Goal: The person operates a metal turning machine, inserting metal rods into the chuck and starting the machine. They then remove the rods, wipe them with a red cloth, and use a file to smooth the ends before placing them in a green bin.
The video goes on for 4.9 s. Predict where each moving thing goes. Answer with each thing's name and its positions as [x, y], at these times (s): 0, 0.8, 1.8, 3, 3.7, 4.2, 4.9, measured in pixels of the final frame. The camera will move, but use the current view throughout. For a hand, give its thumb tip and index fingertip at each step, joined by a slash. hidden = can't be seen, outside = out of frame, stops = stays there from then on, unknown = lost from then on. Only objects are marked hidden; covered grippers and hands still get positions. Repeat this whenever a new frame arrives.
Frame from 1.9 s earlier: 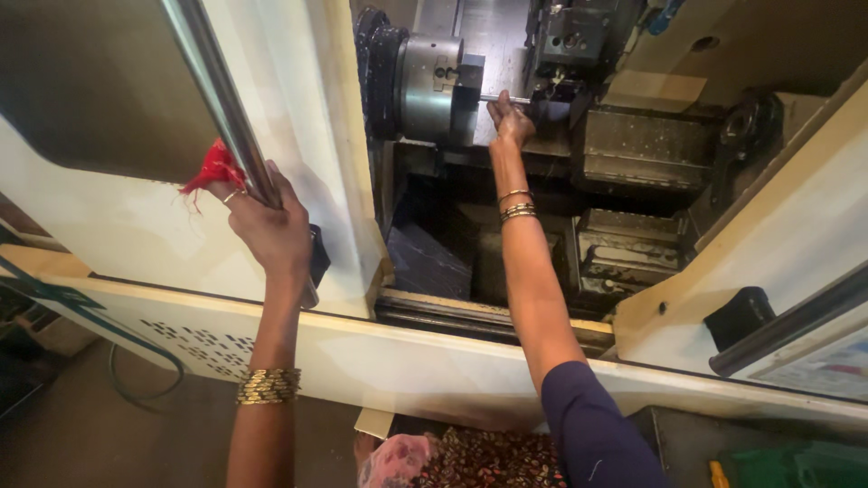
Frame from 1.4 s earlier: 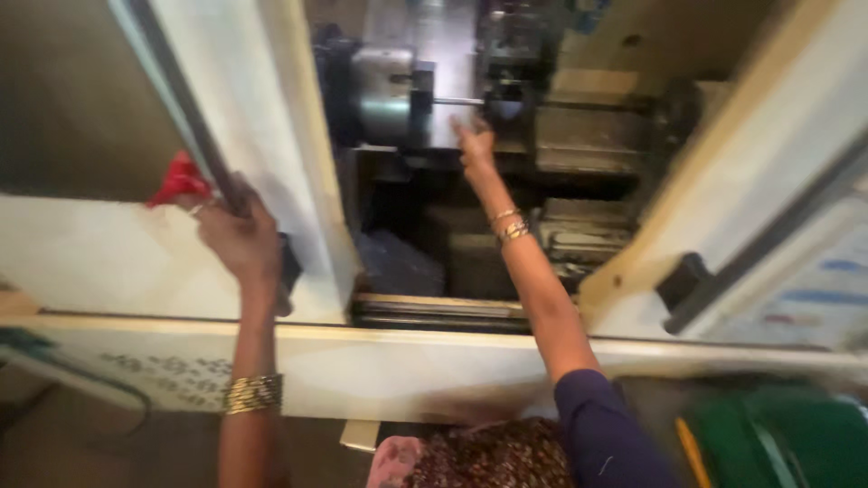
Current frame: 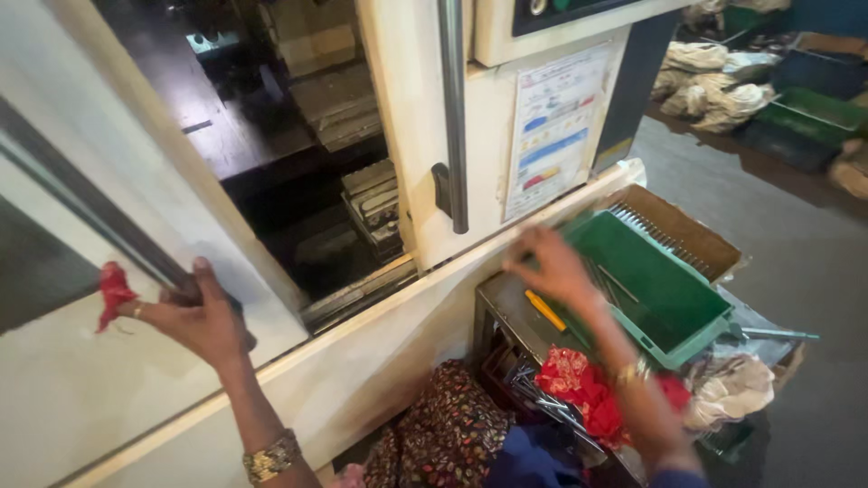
cream sliding machine door with window: [102, 244] [227, 239] [223, 269] stops
red patterned cloth: [594, 396] [605, 398] [600, 399] [600, 393] [578, 380] [587, 383] [587, 383]
left hand: [203, 268]/[107, 301] [370, 211]/[314, 199] [451, 423]/[466, 403] [411, 456]/[416, 433] [371, 438]/[345, 424] [344, 483]/[324, 471] outside
right hand: [509, 268]/[518, 256] [578, 400]/[609, 377] [591, 394]/[610, 380] [611, 386]/[617, 368] [564, 380]/[588, 341] [446, 366]/[453, 356] [444, 352]/[450, 332]

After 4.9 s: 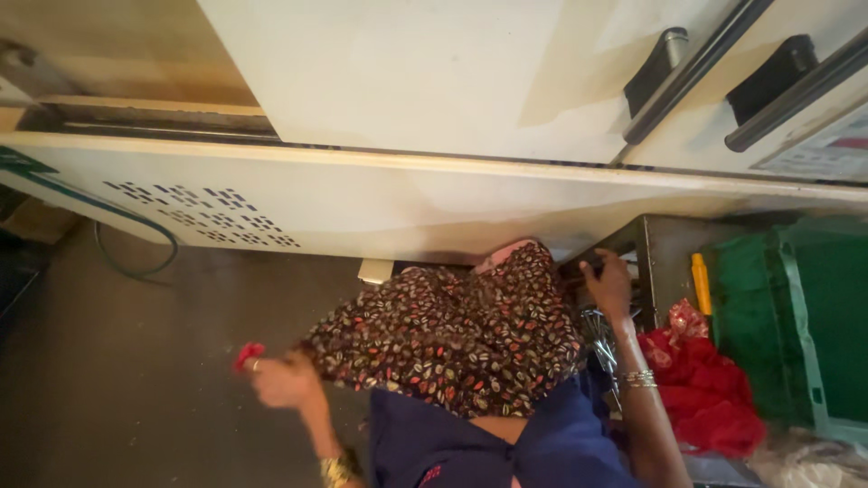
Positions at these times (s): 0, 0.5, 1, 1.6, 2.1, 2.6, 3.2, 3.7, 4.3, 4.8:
cream sliding machine door with window: [448, 68] [448, 68] [448, 68] [448, 68] [448, 68] [448, 68] [448, 68] [448, 68] [448, 68] [502, 52]
red patterned cloth: [694, 386] [694, 386] [694, 386] [694, 386] [699, 392] [624, 289] [574, 285] [674, 342] [718, 401] [699, 415]
left hand: [288, 353]/[254, 358] [415, 295]/[391, 283] [385, 264]/[382, 254] [396, 285]/[377, 274] [433, 290]/[422, 270] [660, 324]/[655, 228] [621, 286]/[614, 262] [688, 297]/[671, 236] [622, 143]/[596, 97] [695, 73]/[656, 27]
right hand: [582, 263]/[600, 248] [552, 260]/[564, 272] [596, 218]/[600, 218] [595, 257]/[601, 255] [716, 384]/[747, 365] [663, 304]/[658, 279] [591, 298]/[581, 278] [732, 351]/[730, 333] [699, 408]/[747, 396] [775, 381]/[789, 390]

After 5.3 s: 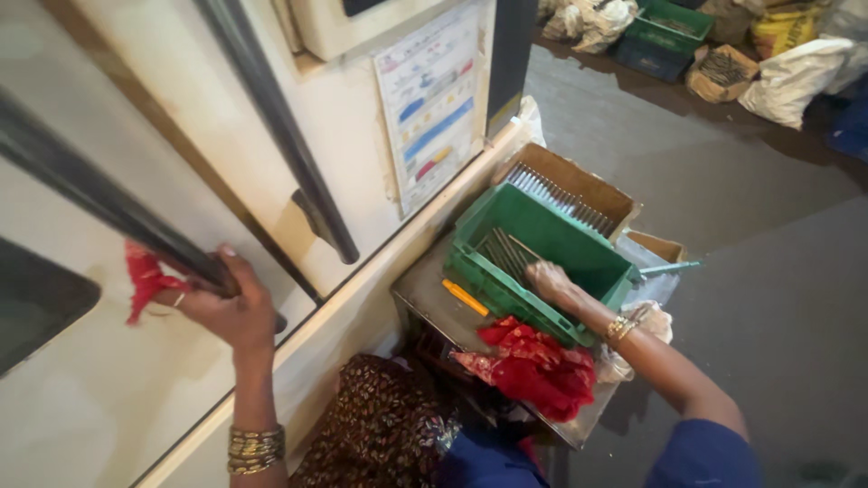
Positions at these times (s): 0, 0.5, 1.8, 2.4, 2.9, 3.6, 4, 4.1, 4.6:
cream sliding machine door with window: [108, 298] [74, 276] [27, 269] [32, 266] [20, 265] [46, 272] [72, 342] [59, 365] outside
metal rod: hidden hidden [519, 255] [519, 253] [519, 253] [523, 255] [526, 256] [517, 255] [431, 268]
left hand: [225, 250]/[157, 258] [231, 247]/[191, 255] [231, 245]/[195, 251] [234, 245]/[205, 258] [234, 246]/[203, 256] [208, 250]/[150, 259] [118, 331]/[4, 371] [89, 357]/outside outside
right hand: [530, 279]/[533, 284] [524, 279]/[527, 283] [520, 269]/[524, 273] [521, 269]/[525, 274] [521, 267]/[525, 271] [523, 271]/[526, 251] [540, 254]/[540, 233] [528, 253]/[531, 231] [448, 258]/[427, 245]

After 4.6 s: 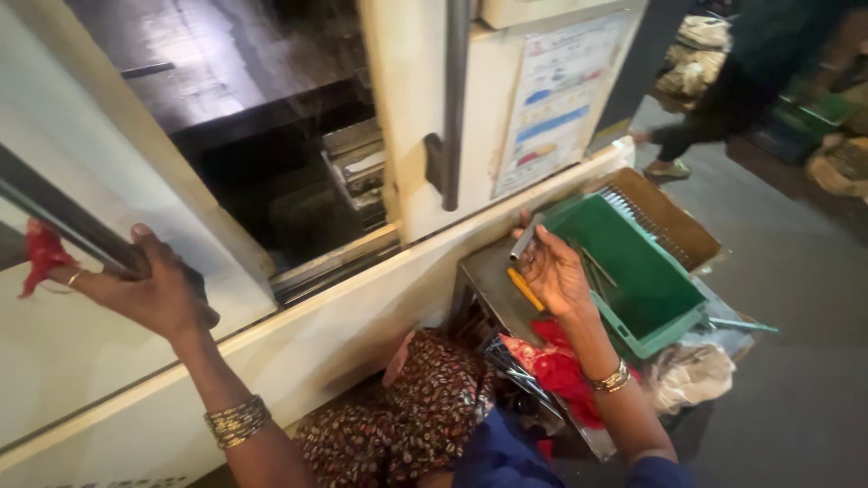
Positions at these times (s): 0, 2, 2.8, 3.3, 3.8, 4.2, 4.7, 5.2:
cream sliding machine door with window: [95, 271] hidden hidden outside outside outside outside outside
metal rod: [147, 70] [147, 70] [147, 70] [147, 70] [147, 70] [150, 91] [141, 84] [145, 83]
metal rod: [525, 237] hidden [667, 276] [239, 172] [201, 96] [181, 91] [168, 76] [208, 83]
right hand: [544, 232]/[527, 217] outside [695, 266]/[675, 279] [229, 164]/[222, 169] [187, 63]/[185, 73] [188, 63]/[164, 82] [163, 48]/[146, 68] [171, 78]/[180, 74]

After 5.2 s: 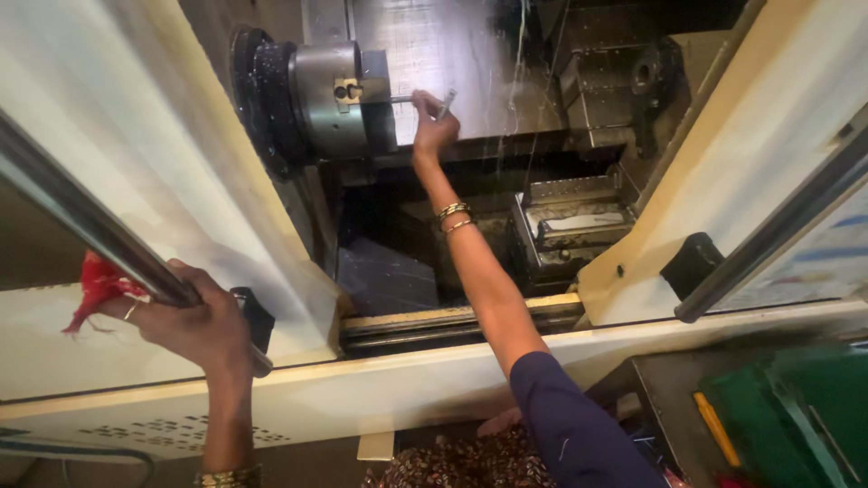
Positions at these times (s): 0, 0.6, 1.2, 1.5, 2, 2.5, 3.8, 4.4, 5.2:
cream sliding machine door with window: [129, 217] [45, 232] [31, 237] [41, 236] [174, 245] [253, 299] [403, 205] [469, 173] [476, 167]
metal rod: [445, 106] [433, 112] [430, 117] [419, 131] [516, 264] [664, 387] outside outside outside
left hand: [181, 273]/[103, 281] [188, 263]/[123, 264] [197, 260]/[172, 275] [210, 271]/[165, 275] [225, 273]/[144, 272] [232, 263]/[217, 272] [551, 236]/[514, 222] [643, 235]/[607, 231] [653, 234]/[619, 227]
right hand: [419, 96]/[426, 93] [414, 116]/[415, 95] [412, 136]/[418, 103] [410, 141]/[428, 95] [502, 256]/[515, 222] [653, 390]/[667, 357] outside outside outside

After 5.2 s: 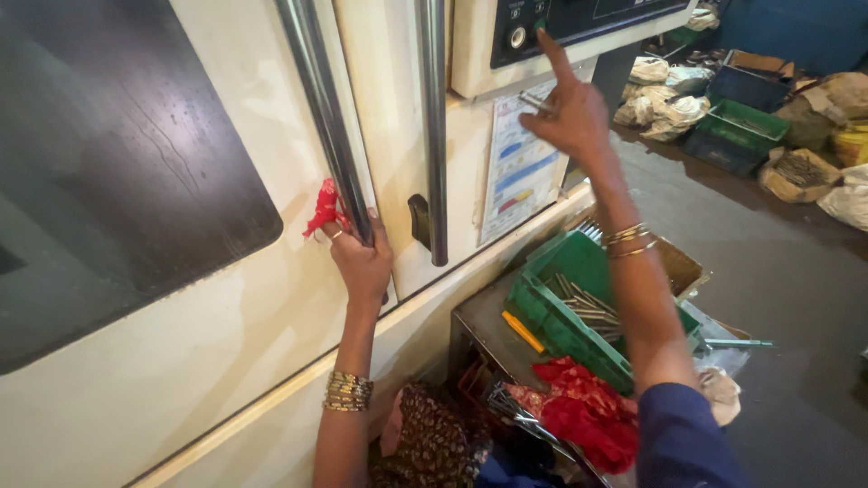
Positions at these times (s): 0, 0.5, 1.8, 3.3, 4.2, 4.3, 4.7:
cream sliding machine door with window: [183, 217] [183, 213] [164, 239] [169, 262] [182, 273] stops
metal rod: [537, 103] [519, 149] [529, 109] [472, 307] [480, 284] [477, 287] [370, 364]
left hand: [373, 210]/[348, 216] [373, 209]/[345, 207] [371, 211]/[346, 206] [378, 225]/[355, 230] [392, 275]/[347, 263] [408, 306]/[367, 295] [381, 366]/[345, 348]
right hand: [521, 118]/[546, 30] [501, 162]/[512, 114] [500, 117]/[518, 100] [475, 318]/[476, 305] [486, 292]/[486, 281] [482, 296]/[480, 283] [389, 366]/[367, 355]

